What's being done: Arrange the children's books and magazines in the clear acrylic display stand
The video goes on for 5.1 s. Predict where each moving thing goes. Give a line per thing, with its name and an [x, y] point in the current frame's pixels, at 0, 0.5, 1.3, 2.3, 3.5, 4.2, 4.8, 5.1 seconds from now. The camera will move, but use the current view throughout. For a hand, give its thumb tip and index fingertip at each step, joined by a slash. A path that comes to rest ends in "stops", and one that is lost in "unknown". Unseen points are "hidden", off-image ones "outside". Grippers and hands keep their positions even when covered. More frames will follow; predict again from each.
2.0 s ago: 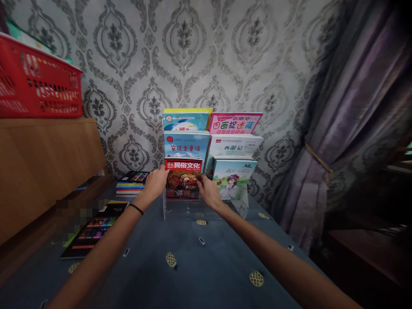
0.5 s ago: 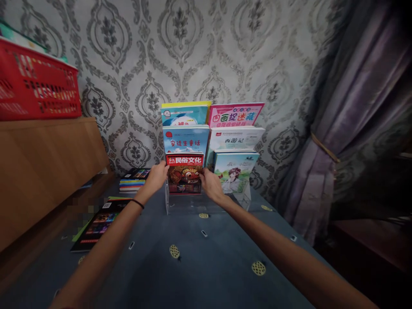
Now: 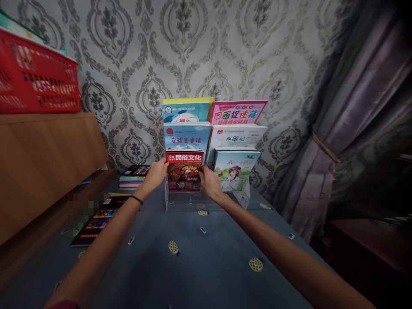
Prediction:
black and orange landmarks book (名胜典故): [101, 220] [101, 220] [101, 220] [103, 222] [181, 285] [189, 260] [212, 244] [244, 236]
left hand: [167, 163]/[169, 167] [166, 164]/[166, 166] [166, 167]/[165, 167] [110, 212]/[107, 207] [166, 264]/[169, 240] [166, 256]/[165, 240] [183, 231]/[179, 224] [186, 233]/[193, 230]
right hand: [199, 172]/[199, 171] [199, 173]/[198, 172] [203, 178]/[199, 173] [200, 202]/[196, 194] [169, 255]/[167, 230] [192, 284]/[186, 248] [212, 240]/[202, 234] [233, 236]/[217, 223]

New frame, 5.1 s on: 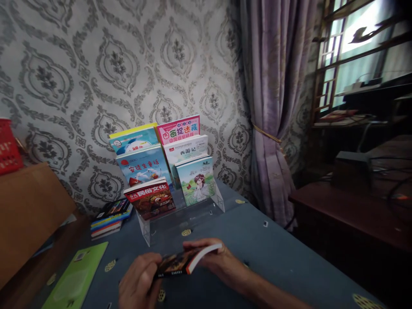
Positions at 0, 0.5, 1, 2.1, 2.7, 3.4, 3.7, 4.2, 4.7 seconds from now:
black and orange landmarks book (名胜典故): [183, 261] [165, 300] [165, 298] outside outside [157, 308] [159, 302] [159, 304] [164, 303]
left hand: [155, 273]/[159, 267] outside/[160, 299] outside/[160, 303] [137, 286]/[139, 259] [136, 289]/[142, 261] [151, 285]/[154, 266] outside/[200, 299] outside outside/[154, 292]
right hand: [200, 255]/[188, 245] [194, 295]/[181, 307] [157, 287]/[151, 267] [154, 288]/[154, 263] outside [170, 256]/[162, 251] [170, 256]/[162, 250] [174, 284]/[169, 262] [145, 276]/[135, 266]

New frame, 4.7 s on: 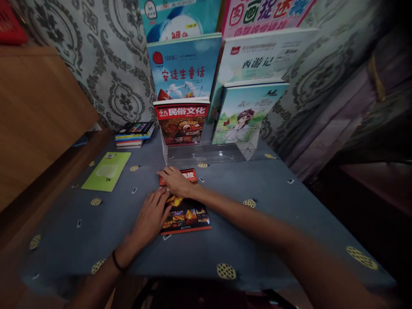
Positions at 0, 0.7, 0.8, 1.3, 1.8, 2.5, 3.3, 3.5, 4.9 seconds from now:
black and orange landmarks book (名胜典故): [183, 201] [180, 200] [180, 201] [181, 200] [182, 200] [188, 179] [182, 176] [180, 177] [183, 119]
left hand: [169, 205]/[172, 193] [169, 205]/[171, 194] [170, 204]/[170, 192] [182, 247]/[174, 213] [169, 211]/[164, 194] [160, 172]/[165, 165] [158, 176]/[163, 183] [159, 175]/[163, 178] [163, 116]/[159, 124]
right hand: [164, 182]/[156, 174] [194, 219]/[187, 204] [196, 233]/[187, 214] [198, 229]/[188, 216] [198, 212]/[191, 196] [204, 183]/[195, 182] [198, 181]/[191, 174] [199, 179]/[191, 175] [199, 120]/[196, 119]

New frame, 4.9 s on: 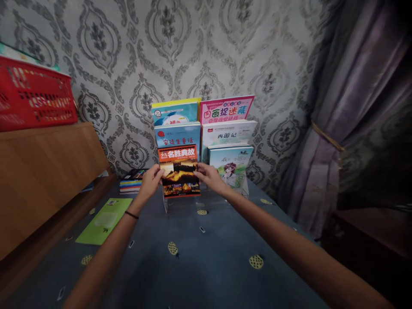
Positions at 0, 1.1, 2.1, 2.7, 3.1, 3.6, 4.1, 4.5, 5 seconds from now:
right hand: [193, 173]/[191, 171] [194, 168]/[193, 167] [198, 177]/[197, 178] [199, 178]/[198, 180] [195, 178]/[197, 175] [197, 176]/[194, 169] [197, 173]/[192, 164] [196, 179]/[193, 171] [196, 179]/[192, 172]

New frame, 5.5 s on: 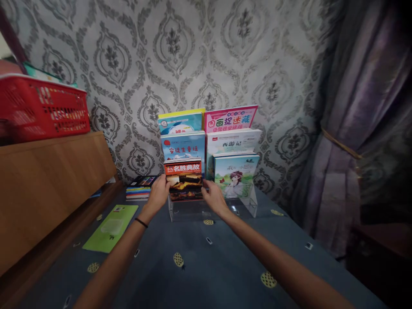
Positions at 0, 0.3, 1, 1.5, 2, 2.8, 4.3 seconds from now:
green book with guitar boy cover: [112, 227] [112, 227] [112, 227] [112, 227] [112, 227] [118, 230] [156, 288]
left hand: [168, 182]/[169, 181] [168, 181]/[169, 181] [168, 182]/[169, 180] [167, 183]/[168, 181] [163, 190]/[163, 182] [115, 226]/[113, 220] [177, 293]/[176, 256]
right hand: [203, 188]/[198, 180] [202, 186]/[199, 178] [201, 187]/[198, 177] [201, 189]/[197, 179] [202, 193]/[199, 181] [187, 244]/[179, 235] outside/[166, 271]

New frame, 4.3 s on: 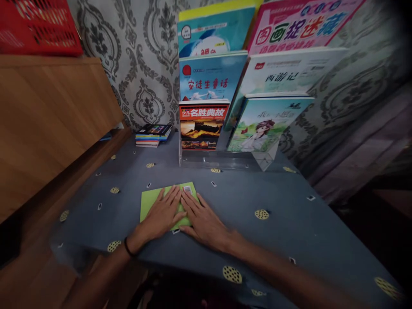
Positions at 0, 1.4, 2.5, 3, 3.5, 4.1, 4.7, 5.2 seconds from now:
green book with guitar boy cover: [169, 208] [169, 208] [192, 193] [189, 201] [186, 200] [189, 206] [191, 216] [192, 214]
left hand: [185, 213]/[185, 190] [156, 215]/[157, 207] [167, 206]/[178, 200] [170, 222]/[182, 211] [178, 222]/[183, 201] [161, 192]/[160, 189] [172, 205]/[171, 200] [168, 209]/[169, 200]
right hand: [178, 228]/[176, 199] [192, 221]/[180, 215] [191, 231]/[183, 226] [158, 222]/[158, 201] [189, 196]/[189, 182] [204, 207]/[205, 191] [214, 229]/[212, 234] [158, 195]/[162, 181]

